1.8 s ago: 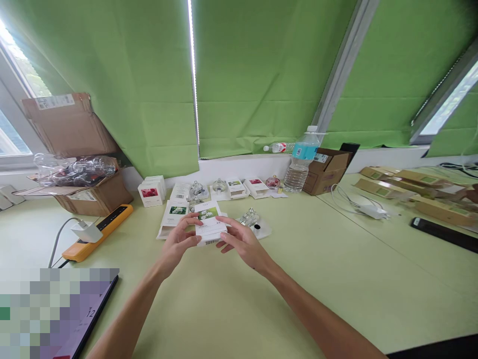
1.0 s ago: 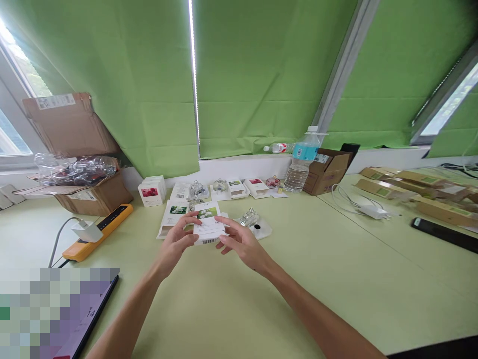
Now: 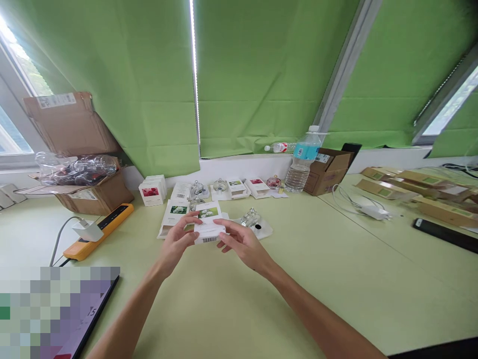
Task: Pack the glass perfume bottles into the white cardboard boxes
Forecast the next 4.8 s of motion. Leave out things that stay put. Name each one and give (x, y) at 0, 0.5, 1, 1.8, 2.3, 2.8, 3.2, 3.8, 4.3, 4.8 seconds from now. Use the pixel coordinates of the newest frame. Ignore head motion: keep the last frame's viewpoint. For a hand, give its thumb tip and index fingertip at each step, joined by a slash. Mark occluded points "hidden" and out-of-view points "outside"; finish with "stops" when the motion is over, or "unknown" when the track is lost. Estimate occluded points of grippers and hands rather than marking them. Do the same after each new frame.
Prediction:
left hand: (199, 231)/(203, 225) (198, 232)/(203, 225) (209, 235)/(208, 228) (209, 237)/(209, 228) (209, 237)/(209, 229) (208, 234)/(208, 228) (207, 234)/(208, 227) (205, 234)/(207, 225) stops

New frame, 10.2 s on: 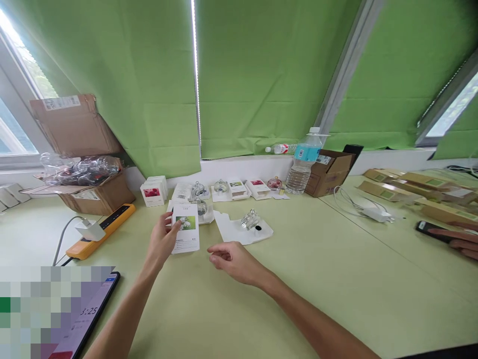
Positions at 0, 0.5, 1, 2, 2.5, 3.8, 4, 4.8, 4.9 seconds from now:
white box with green flower picture: (185, 228) (178, 231) (179, 242) stops
glass perfume bottle with black cap: (251, 220) (251, 220) (251, 218) (249, 221) (249, 220) (257, 216) (259, 215) (261, 215) (263, 214)
white folding cardboard insert: (241, 231) (241, 231) (241, 231) (241, 231) (241, 231) (240, 230) (239, 229) (232, 234) (232, 235)
left hand: (182, 220)/(175, 213) (172, 221)/(164, 212) (201, 233)/(202, 221) (231, 260)/(232, 239) (229, 259)/(231, 240) (223, 252)/(224, 236) (221, 250)/(220, 236) (210, 241)/(210, 234) (208, 240)/(210, 233)
right hand: (213, 258)/(207, 254) (213, 257)/(207, 254) (244, 220)/(253, 202) (245, 230)/(254, 212) (243, 229)/(252, 208) (251, 225)/(259, 207) (253, 223)/(262, 206) (257, 211)/(272, 198) (264, 204)/(270, 196)

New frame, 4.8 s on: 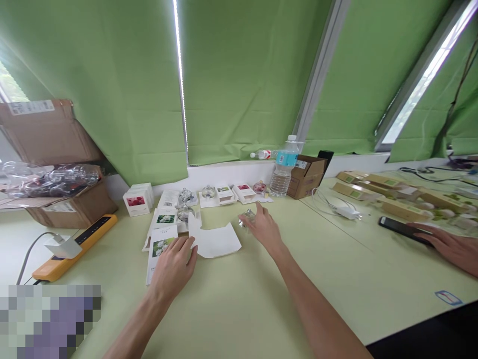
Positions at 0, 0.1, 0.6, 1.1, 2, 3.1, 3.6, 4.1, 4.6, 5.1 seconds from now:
white folding cardboard insert: (215, 241) (215, 242) (214, 243) (214, 252) (208, 250) (207, 249) (208, 252) (212, 250) (215, 251) (215, 246)
left hand: (196, 249)/(197, 242) (194, 248)/(196, 241) (202, 253)/(205, 244) (219, 274)/(222, 266) (214, 265)/(218, 261) (212, 270)/(223, 269) (188, 245)/(183, 234) (199, 247)/(192, 229) (204, 256)/(201, 235) (201, 262)/(208, 247)
right hand: (243, 216)/(257, 202) (248, 209)/(254, 200) (233, 231)/(235, 235) (238, 249)/(245, 257) (232, 262)/(225, 251) (228, 245)/(224, 236) (230, 242)/(237, 251) (230, 244)/(239, 254) stops

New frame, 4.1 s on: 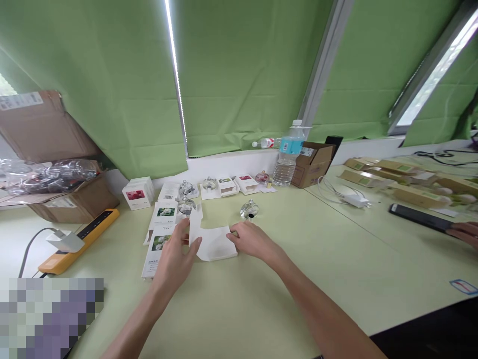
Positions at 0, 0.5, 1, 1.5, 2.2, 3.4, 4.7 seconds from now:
white folding cardboard insert: (212, 242) (215, 243) (215, 238) (213, 239) (215, 236) (219, 237) (214, 225)
left hand: (198, 239)/(191, 221) (204, 248)/(201, 227) (202, 255)/(209, 239) (202, 255)/(206, 242) (205, 252)/(206, 239) (211, 259)/(213, 239) (206, 243)/(203, 227)
right hand: (231, 235)/(241, 246) (229, 236)/(238, 247) (230, 236)/(239, 246) (229, 236)/(240, 246) (230, 237)/(241, 247) (240, 245)/(240, 252) (224, 231)/(223, 228)

